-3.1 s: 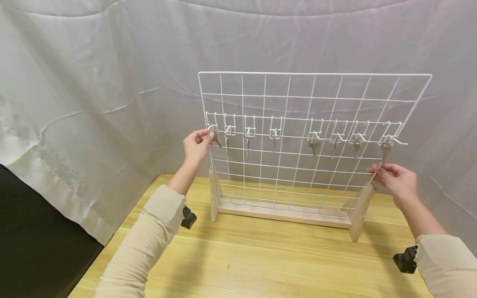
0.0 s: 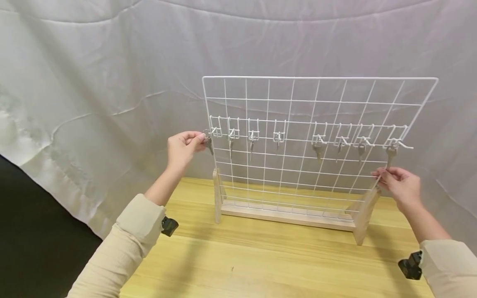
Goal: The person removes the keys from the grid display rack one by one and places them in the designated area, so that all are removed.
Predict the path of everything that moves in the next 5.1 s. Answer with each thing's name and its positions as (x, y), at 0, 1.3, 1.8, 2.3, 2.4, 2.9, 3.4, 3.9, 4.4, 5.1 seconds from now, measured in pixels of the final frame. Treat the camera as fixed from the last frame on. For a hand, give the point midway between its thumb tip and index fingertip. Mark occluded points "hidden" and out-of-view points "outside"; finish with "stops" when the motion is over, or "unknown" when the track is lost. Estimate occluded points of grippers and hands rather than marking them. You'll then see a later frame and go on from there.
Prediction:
silver key on a ring: (209, 143) (225, 189) (227, 209) (223, 229) (222, 233) (219, 243) (220, 248) (227, 246) stops
left hand: (205, 136) (224, 181) (227, 202) (224, 222) (223, 225) (222, 235) (224, 238) (226, 237) (228, 236) (230, 234)

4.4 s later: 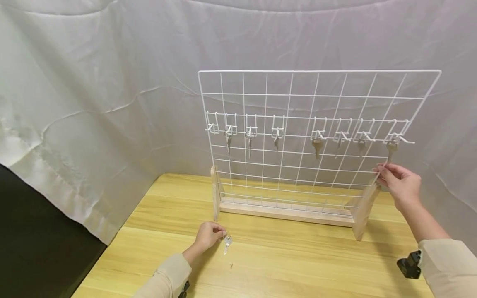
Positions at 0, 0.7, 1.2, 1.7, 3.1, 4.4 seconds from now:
left hand: (227, 234) (229, 232) (225, 219) (225, 195) (228, 139) (226, 135)

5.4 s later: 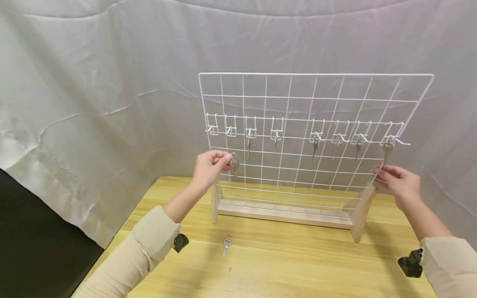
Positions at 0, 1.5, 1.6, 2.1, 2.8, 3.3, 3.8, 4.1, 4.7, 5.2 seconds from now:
silver key on a ring: (235, 165) (242, 233) (243, 235) (244, 247) (246, 251) (248, 250) stops
left hand: (232, 158) (242, 223) (243, 226) (246, 237) (245, 242) (246, 242) (247, 242) (248, 242) (247, 220) (244, 173)

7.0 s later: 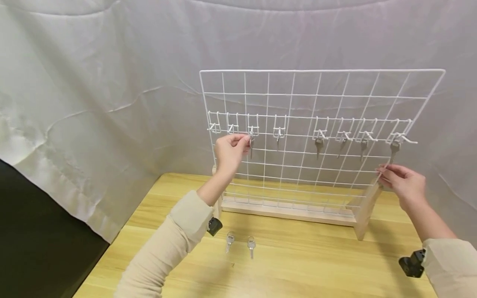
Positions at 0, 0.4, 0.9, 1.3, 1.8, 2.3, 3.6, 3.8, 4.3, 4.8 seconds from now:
silver key on a ring: (252, 144) (254, 144) (255, 143) (258, 154) (257, 178) (261, 203) (271, 248) stops
left hand: (252, 137) (250, 135) (251, 135) (254, 147) (254, 170) (258, 195) (270, 240) stops

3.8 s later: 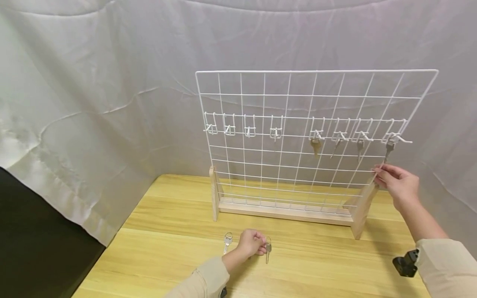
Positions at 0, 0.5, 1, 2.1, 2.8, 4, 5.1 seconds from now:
left hand: (267, 242) (266, 242) (266, 241) (260, 263) (251, 268) (249, 215) (265, 155)

